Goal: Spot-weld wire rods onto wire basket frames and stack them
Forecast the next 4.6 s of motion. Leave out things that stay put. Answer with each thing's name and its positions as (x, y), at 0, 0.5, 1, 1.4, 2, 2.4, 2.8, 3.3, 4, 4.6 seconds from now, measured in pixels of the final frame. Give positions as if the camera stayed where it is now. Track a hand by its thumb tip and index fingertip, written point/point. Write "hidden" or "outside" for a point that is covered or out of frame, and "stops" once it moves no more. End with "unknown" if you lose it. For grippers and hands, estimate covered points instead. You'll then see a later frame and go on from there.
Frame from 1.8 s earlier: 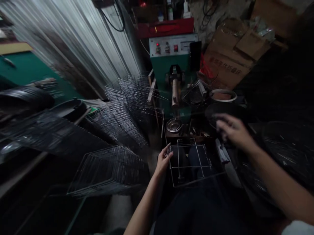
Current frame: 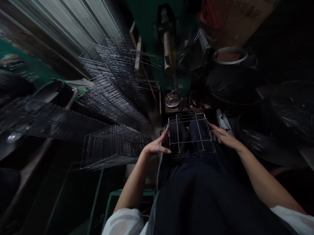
wire basket: (190, 134) (190, 135) (190, 135) (190, 131) (187, 131) (188, 130) (189, 124) (189, 128) (188, 136) (189, 135)
rectangular wire frame: (191, 137) (191, 138) (177, 112) (191, 133) (188, 135) (189, 133) (189, 127) (190, 130) (189, 137) hidden
rectangular wire frame: hidden hidden hidden hidden hidden hidden hidden (227, 88) (196, 135) (190, 136)
left hand: (171, 152)/(169, 126) (159, 135)/(155, 117) (148, 124)/(139, 104) (168, 126)/(171, 119) (174, 140)/(168, 122) (172, 136)/(163, 122) (172, 132)/(164, 123) (175, 137)/(168, 124) (149, 135)/(159, 124) (169, 131)/(168, 126)
right hand: (211, 132)/(207, 122) (214, 136)/(210, 119) (202, 113)/(209, 92) (203, 117)/(200, 109) (207, 135)/(205, 119) (225, 97)/(224, 97) (217, 100)/(218, 99) (242, 89)/(243, 88) (218, 117)/(215, 117) (207, 129)/(204, 123)

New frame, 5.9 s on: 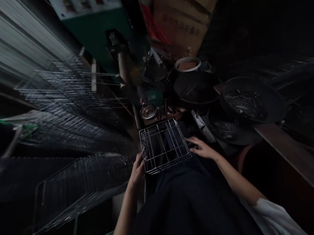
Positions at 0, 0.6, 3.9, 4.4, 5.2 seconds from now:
wire basket: (164, 146) (166, 146) (158, 137) (150, 140) (135, 128)
bunch of short wire rods: hidden hidden hidden (235, 108) (164, 117)
left hand: (146, 156)/(145, 148) (141, 156)/(141, 145) (158, 142)/(149, 119) (157, 145)/(146, 126) (145, 132)/(136, 117)
right hand: (189, 149)/(184, 139) (191, 159)/(186, 141) unknown

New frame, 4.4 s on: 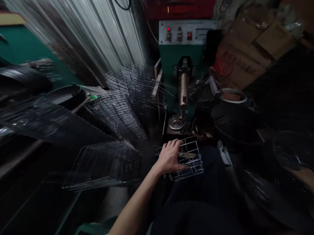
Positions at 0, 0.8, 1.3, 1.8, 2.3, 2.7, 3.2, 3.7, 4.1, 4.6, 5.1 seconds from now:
wire basket: (183, 159) (172, 140) (172, 136) (175, 133) (175, 132) (176, 131) (176, 131) (176, 131) (175, 132) (173, 130) (174, 128)
bunch of short wire rods: (289, 170) (208, 146) (194, 139) (191, 140) (190, 139) (190, 138) (188, 137) (187, 134) (187, 134) (187, 129) (185, 128)
left hand: (188, 168)/(184, 144) (179, 147)/(177, 131) (173, 142)/(173, 128) (173, 143)/(175, 129) (173, 142)/(175, 129) (173, 142)/(175, 128) (172, 140)/(174, 126) (170, 137)/(173, 123) (172, 137)/(173, 124) (171, 132)/(174, 119) (171, 129)/(173, 117)
right hand: (284, 161)/(290, 172) (201, 146)/(197, 145) (189, 137)/(185, 135) (188, 140)/(182, 133) (188, 140)/(183, 133) (189, 140)/(184, 133) (187, 137)/(182, 130) (185, 133)/(181, 127) (185, 133)/(182, 126) (184, 128)/(180, 123) (183, 126)/(180, 123)

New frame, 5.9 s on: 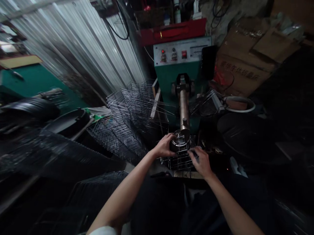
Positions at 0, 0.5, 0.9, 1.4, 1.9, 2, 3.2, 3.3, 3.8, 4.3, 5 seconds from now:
wire basket: (180, 155) (180, 152) (177, 150) (177, 148) (177, 147) (177, 146) (196, 167) (197, 167) (206, 163) (205, 159) (204, 158)
bunch of short wire rods: (194, 155) (196, 150) (194, 148) (194, 147) (196, 147) (204, 148) (210, 173) (207, 174) (203, 175) (202, 171) (200, 170)
left hand: (176, 156)/(177, 139) (178, 152)/(178, 138) (176, 149)/(177, 134) (175, 149)/(177, 133) (174, 151)/(174, 133) (171, 153)/(169, 131) (188, 175)/(180, 155) (190, 176)/(184, 158) (197, 174)/(190, 156) (197, 170)/(190, 154) (195, 171)/(188, 154)
right hand: (189, 152)/(188, 153) (192, 147)/(190, 148) (190, 145)/(188, 145) (189, 144)/(188, 145) (193, 147)/(193, 146) (199, 149)/(199, 146) (203, 173)/(198, 171) (197, 173)/(194, 174) (203, 173)/(191, 168) (200, 169)/(189, 165) (198, 169)/(188, 167)

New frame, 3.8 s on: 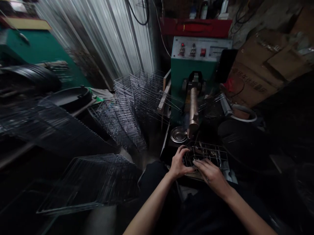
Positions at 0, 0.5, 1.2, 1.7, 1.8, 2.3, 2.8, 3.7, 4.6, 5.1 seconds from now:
wire basket: (206, 160) (205, 156) (204, 155) (202, 152) (202, 151) (201, 152) (199, 146) (196, 141) (191, 142) (191, 144)
bunch of short wire rods: (202, 170) (201, 166) (200, 165) (199, 160) (199, 160) (199, 159) (196, 150) (197, 142) (215, 148) (221, 166)
left hand: (195, 169)/(190, 151) (194, 166)/(190, 149) (193, 166)/(189, 149) (193, 161)/(188, 145) (193, 159)/(188, 145) (192, 158)/(188, 144) (191, 149)/(186, 138) (189, 142)/(185, 130) (182, 153)/(167, 134) (178, 155)/(174, 141)
right hand: (201, 168)/(191, 161) (199, 164)/(190, 159) (197, 164)/(188, 160) (196, 158)/(188, 156) (196, 157)/(189, 155) (196, 155)/(188, 153) (193, 147)/(186, 146) (194, 139)/(193, 140) (210, 146)/(208, 144) (217, 163)/(220, 162)

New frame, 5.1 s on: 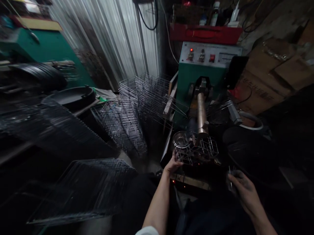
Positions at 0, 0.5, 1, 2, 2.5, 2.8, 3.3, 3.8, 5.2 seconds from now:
wire basket: (196, 151) (198, 174) (210, 164) (207, 156) (207, 151) (205, 148) (205, 147) (203, 147) (194, 173)
bunch of short wire rods: (231, 179) (205, 188) (205, 176) (204, 162) (203, 158) (205, 153) (205, 152) (204, 151) (228, 183)
left hand: (182, 163)/(177, 147) (183, 182)/(180, 155) (197, 174)/(190, 148) (197, 162)/(190, 141) (196, 157)/(189, 138) unknown
right hand: (227, 175)/(229, 174) (201, 188)/(196, 188) (204, 175)/(195, 169) (201, 159)/(196, 158) (199, 154)/(196, 153) (203, 149)/(200, 149) (201, 147)/(199, 148) (200, 146)/(199, 148) (223, 174)/(222, 172)

